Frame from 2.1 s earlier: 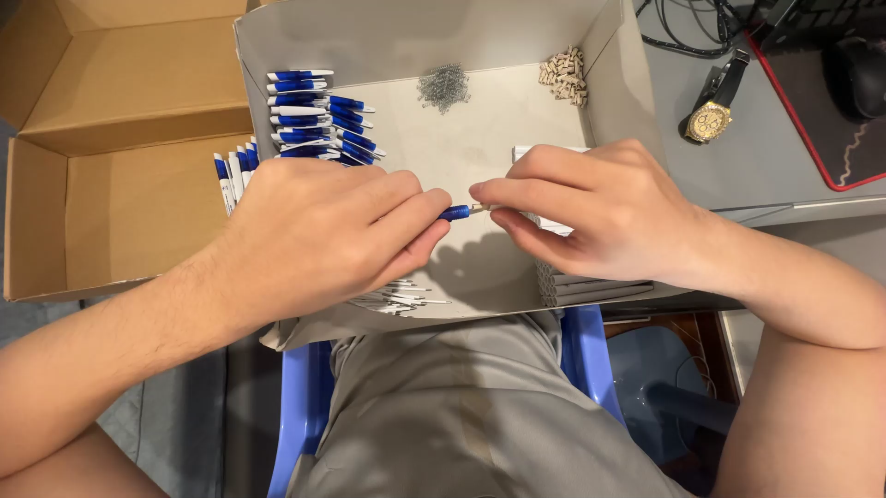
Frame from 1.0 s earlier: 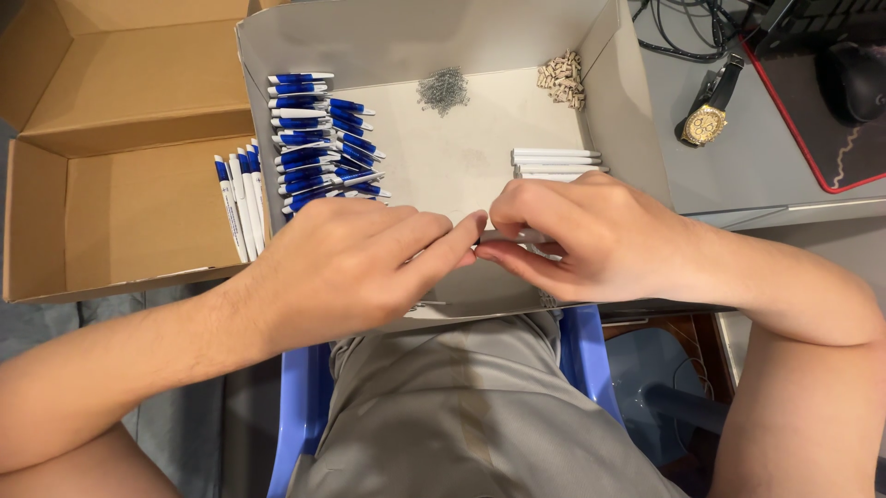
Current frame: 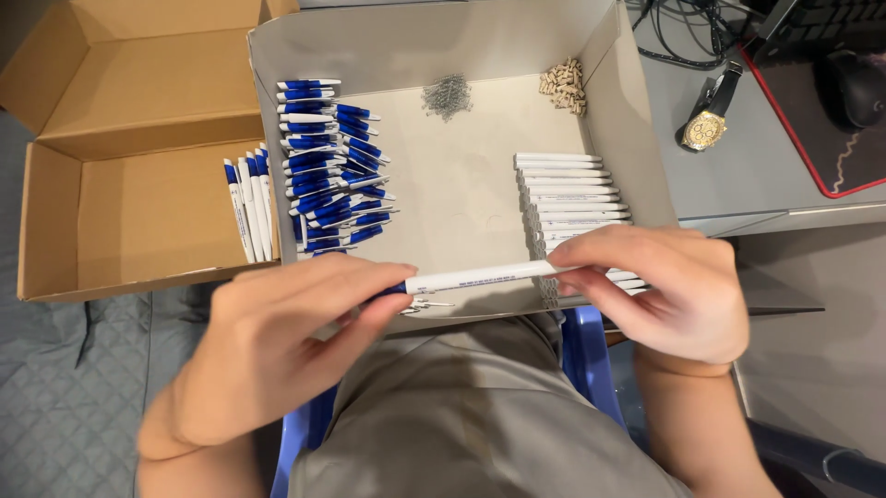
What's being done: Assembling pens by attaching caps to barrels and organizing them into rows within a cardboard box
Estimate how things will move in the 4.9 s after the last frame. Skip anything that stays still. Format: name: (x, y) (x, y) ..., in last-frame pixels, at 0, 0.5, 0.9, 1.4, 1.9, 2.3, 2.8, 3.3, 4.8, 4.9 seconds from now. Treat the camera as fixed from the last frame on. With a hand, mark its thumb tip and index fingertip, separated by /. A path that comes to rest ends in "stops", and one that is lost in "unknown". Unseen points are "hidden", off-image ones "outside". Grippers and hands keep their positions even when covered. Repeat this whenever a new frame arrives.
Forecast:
white pen with blue cap: (471, 278) (464, 280) (478, 271) (491, 271) (498, 271) (497, 257) (500, 260) (501, 263) stops
left hand: (397, 305)/(407, 283) (416, 307)/(406, 276) (433, 294)/(425, 283) (448, 293)/(438, 279) (449, 289)/(443, 280) (445, 281)/(444, 259) (449, 288)/(448, 260) (454, 291)/(448, 259) (461, 298)/(451, 264) (457, 299)/(451, 265)
right hand: (571, 263)/(563, 260) (560, 260)/(555, 253) (581, 248)/(569, 250) (595, 234)/(586, 271) (602, 237)/(618, 298) (573, 252)/(580, 229) (585, 242)/(581, 238) (581, 245)/(578, 241) (590, 253)/(582, 265) (583, 253)/(575, 249)

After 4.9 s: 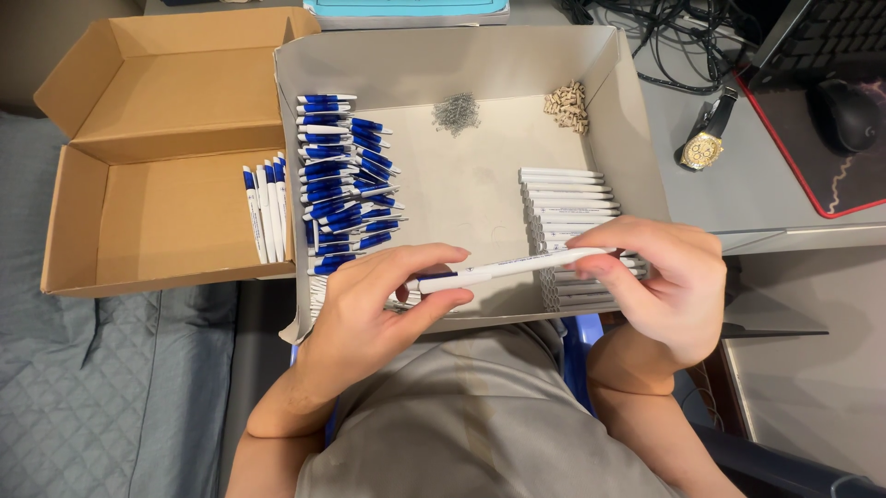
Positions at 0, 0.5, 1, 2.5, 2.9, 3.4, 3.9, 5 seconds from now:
left hand: (466, 296)/(461, 263) (457, 288)/(450, 255) (459, 288)/(448, 249) (467, 302)/(454, 265) (461, 287)/(450, 256) (451, 279)/(446, 251) (449, 274)/(446, 250) (450, 274)/(450, 261)
right hand: (587, 254)/(580, 253) (584, 245)/(591, 252) (582, 240)/(585, 255) (595, 257)/(591, 282) (581, 252)/(580, 252) (577, 251)/(598, 256) (579, 252)/(582, 257) (577, 266)/(579, 260)

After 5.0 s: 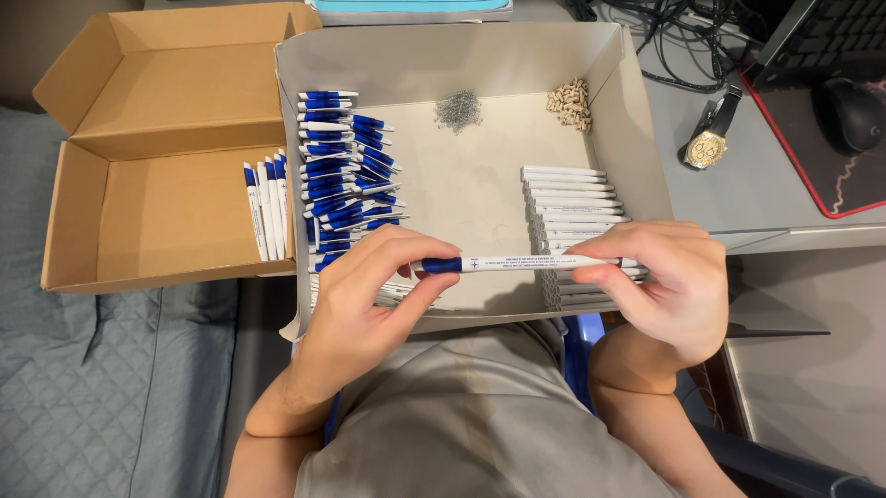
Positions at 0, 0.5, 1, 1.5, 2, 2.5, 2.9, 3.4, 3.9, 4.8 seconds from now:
white pen with blue cap: (515, 263) (515, 268) (505, 275) (198, 214) (170, 181) (225, 167) (274, 202) (284, 206) (281, 190) (281, 190)
left hand: (451, 273)/(452, 259) (456, 278)/(454, 264) (443, 284)/(439, 272) (135, 223)/(48, 202) (134, 129)/(129, 95) (214, 123)/(217, 111) (265, 162)/(263, 150) (274, 165)/(270, 170) (249, 144)/(251, 148) (379, 257)/(378, 261)
right hand: (579, 265)/(581, 259) (591, 264)/(585, 269) (577, 278)/(571, 277) (578, 267)/(572, 268) (575, 270)/(569, 266) (576, 269)/(572, 267) (618, 248)/(607, 249) (608, 184)/(610, 196) (583, 115)/(586, 135) (575, 119)/(569, 128)

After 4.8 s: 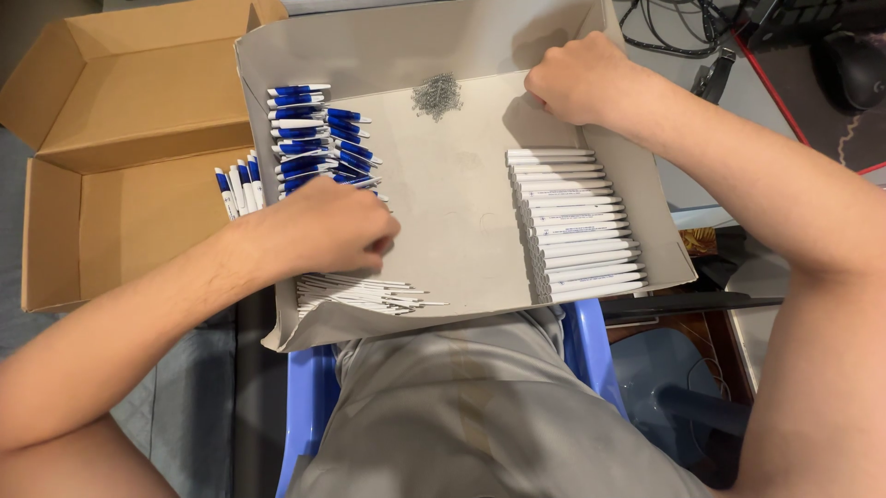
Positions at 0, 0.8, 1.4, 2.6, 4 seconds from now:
thin white ink refill: hidden hidden hidden (375, 270) (441, 247)
left hand: (366, 254)/(365, 258) (367, 288)/(360, 290) (367, 271)/(361, 276) (370, 265)/(348, 263) (413, 244)/(400, 255)
right hand: (563, 93)/(558, 104) (545, 88)/(554, 93) (452, 81)/(461, 81) (474, 54)/(448, 65) (520, 233)/(512, 234)

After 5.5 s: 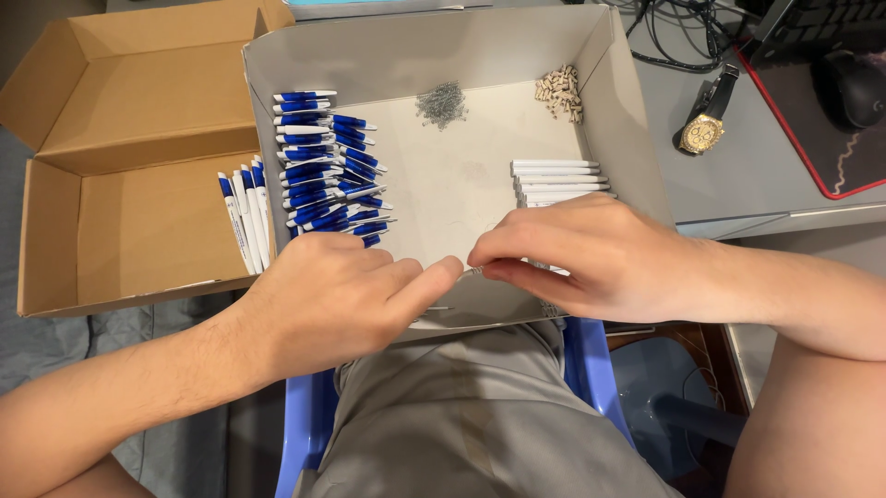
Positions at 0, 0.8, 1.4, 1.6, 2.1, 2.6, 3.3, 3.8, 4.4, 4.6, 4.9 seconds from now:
white pen barrel: hidden hidden (540, 162) (541, 161) (540, 152) (513, 188) (500, 260) (485, 259) (481, 277) (474, 278) hidden
left hand: (377, 268)/(439, 265) (374, 274)/(451, 274) (376, 272)/(430, 278) (368, 271)/(436, 272) (360, 273)/(445, 266) (348, 275)/(434, 266) (348, 274)/(435, 271) (368, 261)/(446, 263) (438, 271)/(446, 278) (411, 262)/(434, 278) (388, 261)/(410, 293)
right hand: (492, 268)/(479, 261) (520, 152)/(522, 143) (553, 156)/(553, 159) (551, 155)/(551, 157) (550, 152)/(549, 149) (544, 186)/(550, 194) (516, 256)/(540, 256) (492, 263)/(524, 257) (478, 294)/(503, 266) (509, 158)/(529, 150) (569, 79)/(583, 97)

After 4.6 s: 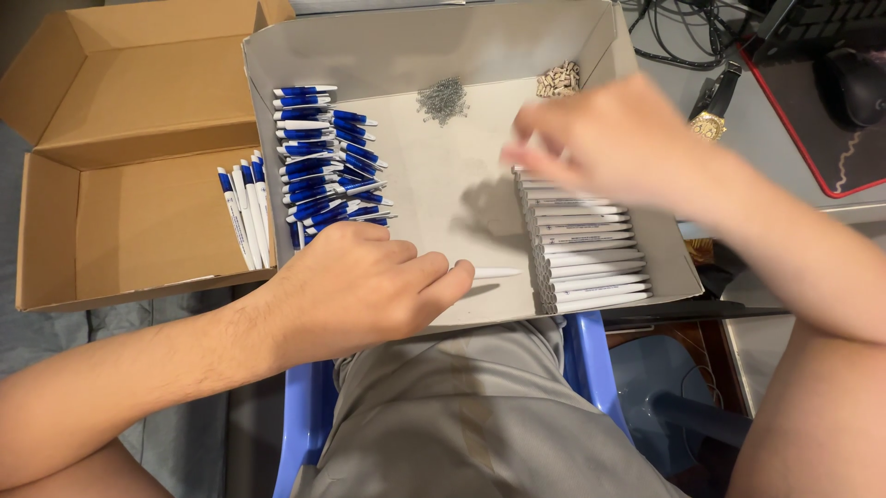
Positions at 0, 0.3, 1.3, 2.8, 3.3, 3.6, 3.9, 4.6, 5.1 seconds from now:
white pen barrel: (478, 274) hidden hidden hidden hidden (479, 253) (475, 244) (469, 249) (463, 249)
left hand: (414, 258)/(437, 274) (391, 257)/(414, 288) (398, 252)/(426, 276) (405, 256)/(442, 272) (422, 250)/(436, 266) (478, 254)/(448, 248) (477, 247)/(456, 245) (483, 261)/(450, 253) (481, 263)/(448, 246)
right hand: (513, 154)/(533, 146) (573, 75)/(587, 94) (557, 88)/(562, 99) (540, 86)/(552, 83) (526, 134)/(530, 141) (502, 256)/(521, 247) (508, 240)/(494, 251) (507, 241)/(490, 253) (507, 241)/(483, 251)

